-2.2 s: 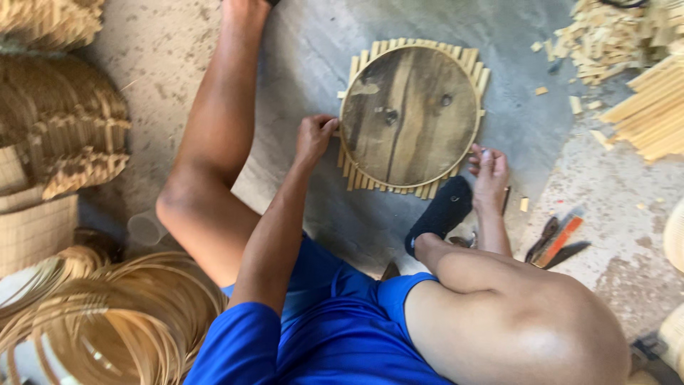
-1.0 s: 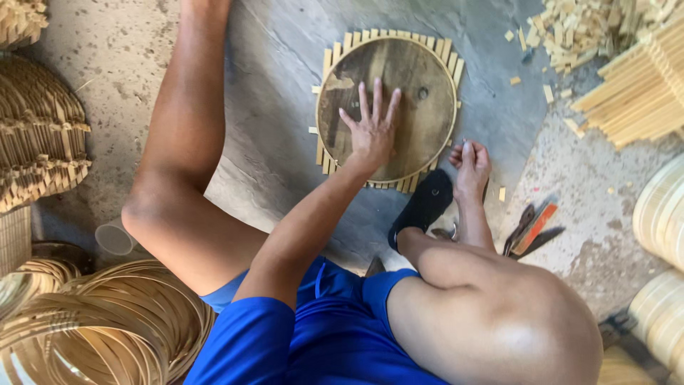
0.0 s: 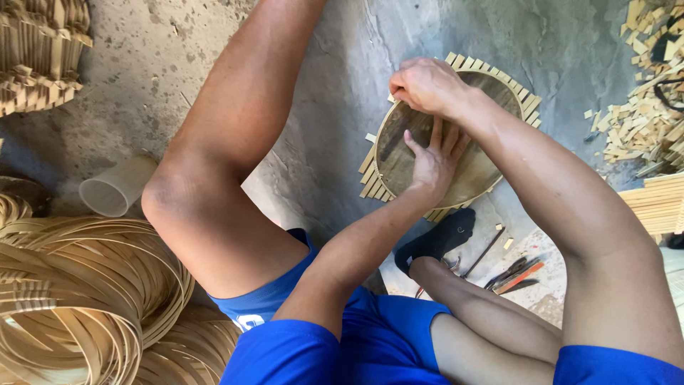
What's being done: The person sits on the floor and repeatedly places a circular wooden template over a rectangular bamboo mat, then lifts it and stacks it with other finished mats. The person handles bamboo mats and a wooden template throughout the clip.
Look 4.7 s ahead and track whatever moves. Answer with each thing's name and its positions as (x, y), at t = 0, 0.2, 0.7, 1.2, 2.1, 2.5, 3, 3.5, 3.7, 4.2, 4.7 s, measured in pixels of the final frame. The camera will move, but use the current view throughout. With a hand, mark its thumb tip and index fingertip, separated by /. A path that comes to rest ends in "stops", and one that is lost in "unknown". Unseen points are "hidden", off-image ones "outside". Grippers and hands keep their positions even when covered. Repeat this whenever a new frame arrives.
round wooden template: (449, 139) (449, 139) (446, 146) (449, 158) (442, 161) (449, 169) (445, 170) (427, 156) (428, 154) (430, 133) (431, 134)
small marking pen stub: hidden hidden hidden hidden (506, 169) hidden hidden hidden hidden (361, 139) (363, 141)
left hand: (447, 166)/(469, 131) (446, 165)/(468, 131) (445, 165)/(469, 133) (439, 188)/(468, 141) (433, 203)/(458, 144) (447, 196)/(477, 139) (442, 188)/(475, 140) (420, 186)/(444, 143) (425, 172)/(447, 134) (426, 149)/(450, 117) (426, 152)/(450, 120)
right hand: (398, 95)/(400, 92) (404, 86)/(405, 88) (409, 86)/(408, 81) (447, 80)/(440, 79) (508, 172)/(510, 172) (530, 172)/(528, 171) (508, 202)/(508, 202) (468, 230)/(469, 224) (399, 221)/(399, 214) (357, 148)/(355, 145) (385, 180)/(383, 177)

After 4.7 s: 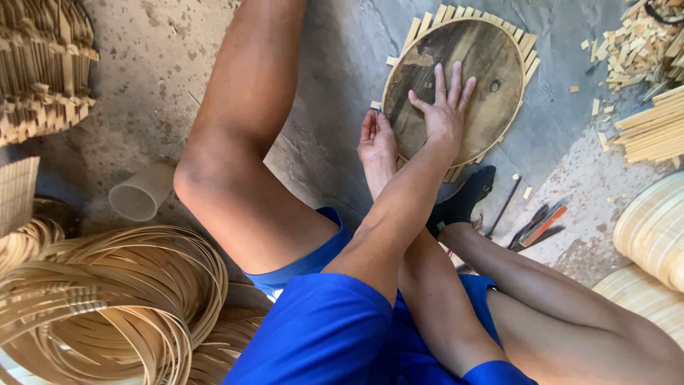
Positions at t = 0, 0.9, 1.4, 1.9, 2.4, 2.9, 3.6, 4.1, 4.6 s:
round wooden template: (453, 93) (420, 95) (408, 84) (414, 87) (420, 87) (444, 99) (454, 108) (449, 102) outside
small marking pen stub: (378, 111) (441, 89) (478, 88) (517, 88) (563, 87) (382, 156) (417, 180) (501, 161) (616, 135)
left hand: (449, 113)/(474, 75) (458, 114)/(476, 78) (479, 116)/(480, 76) (470, 126)/(483, 84) (445, 119)/(472, 74) (439, 117)/(465, 79) (439, 150)/(464, 82) (434, 150)/(462, 80) (444, 110)/(443, 75)
right hand: (404, 151)/(402, 148) (447, 98)/(445, 88) (376, 127)/(380, 129) (389, 74)/(388, 75) (566, 96)/(572, 101) (380, 158)/(386, 158) (418, 183)/(424, 180) (508, 153)/(503, 168) (620, 144)/(618, 145)

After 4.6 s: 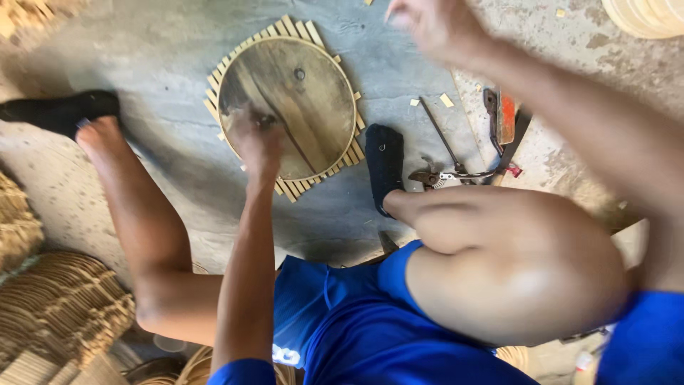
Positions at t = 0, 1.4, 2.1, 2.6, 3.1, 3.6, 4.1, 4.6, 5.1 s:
woven bamboo slat mat: (285, 109) (308, 101) (296, 103) outside outside outside outside stops
woven bamboo slat mat: outside outside outside outside outside outside outside outside (264, 111)
small marking pen stub: (387, 18) (386, 85) hidden hidden hidden hidden hidden hidden hidden
left hand: (278, 128)/(258, 107) (241, 137)/(239, 133) (240, 129)/(247, 123) (113, 8)/outside outside outside outside (240, 80)/(253, 79) (217, 168)/(217, 165)
right hand: (397, 21)/(402, 19) (391, 80)/(389, 80) (384, 79)/(379, 79) (377, 83)/(371, 83) (377, 90)/(370, 94) (374, 95)/(366, 99) (372, 92)/(367, 95) (382, 79)/(375, 76) (366, 78)/(364, 80)

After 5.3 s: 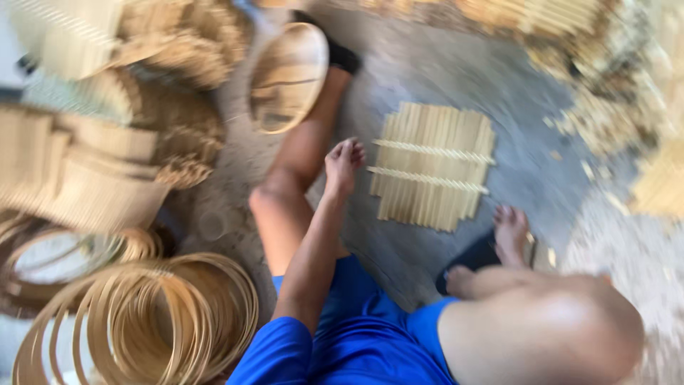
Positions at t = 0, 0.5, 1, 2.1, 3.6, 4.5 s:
round wooden template: (287, 78) (289, 75) (353, 76) (436, 169) (450, 161) (450, 161)
woven bamboo slat mat: (432, 167) (432, 167) (432, 167) (443, 165) (449, 159) (450, 156)
left hand: (348, 144)/(354, 142) (268, 113)/(269, 113) (299, 122)/(301, 120) (390, 165)/(388, 157) (380, 152)/(382, 154) (389, 154)/(389, 153)
right hand: (507, 201)/(503, 200) (495, 199)/(491, 199) (503, 181)/(497, 179) (509, 197)/(504, 198) (516, 194)/(512, 194) (518, 191)/(515, 192)

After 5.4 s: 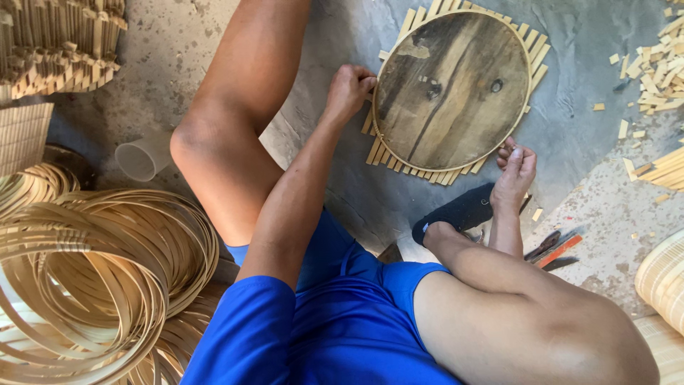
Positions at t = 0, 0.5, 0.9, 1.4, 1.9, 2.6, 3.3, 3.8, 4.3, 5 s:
woven bamboo slat mat: (454, 91) (455, 91) (459, 98) (469, 103) (481, 110) (455, 98) (468, 96) (471, 101) (456, 101) (456, 101)
left hand: (375, 80)/(374, 79) (373, 80)/(372, 79) (380, 83)/(378, 81) (385, 74)/(384, 73) (373, 89)/(371, 86) (381, 87)/(379, 85) (383, 83)/(382, 81) (402, 79)/(397, 66) (451, 142)/(486, 70) (451, 107)/(480, 72)
right hand: (519, 149)/(513, 148) (519, 149)/(512, 148) (524, 153)/(517, 151) (538, 163)/(530, 159) (538, 165)/(527, 162) (537, 159)/(528, 156) (536, 151)/(528, 149) (541, 156)/(532, 153) (533, 150)/(527, 146) (538, 42)/(544, 37)

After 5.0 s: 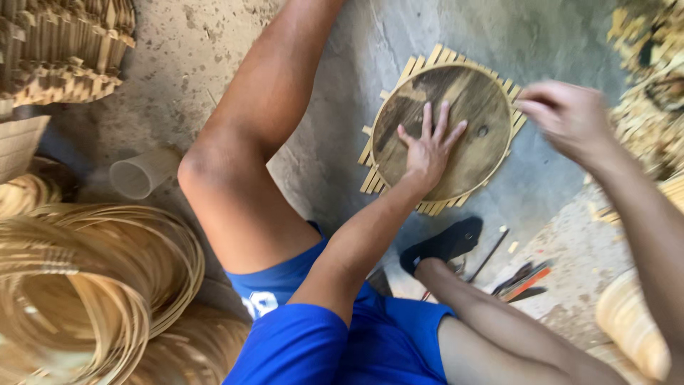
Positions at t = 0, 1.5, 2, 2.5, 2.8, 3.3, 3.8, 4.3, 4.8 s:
round wooden template: (441, 133) (443, 147) (430, 159) (436, 138) (431, 142) (440, 139) (442, 138) (437, 131) (446, 113)
small marking pen stub: hidden hidden hidden hidden (514, 175) (519, 162) (496, 191) (448, 141) hidden
left hand: (439, 150)/(465, 120) (437, 164)/(469, 133) (441, 197)/(465, 134) (448, 183)/(480, 118) (437, 188)/(466, 132) (441, 191)/(473, 133) (445, 190)/(474, 130) (444, 145)/(460, 114) (443, 142)/(460, 108)
right hand: (519, 105)/(524, 99) (469, 78)/(469, 71) (505, 133)/(512, 127) (535, 149)/(538, 148) (516, 178)/(519, 175) (518, 164)/(520, 163) (497, 192)/(500, 192) (457, 145)/(458, 141) (361, 157)/(364, 159)

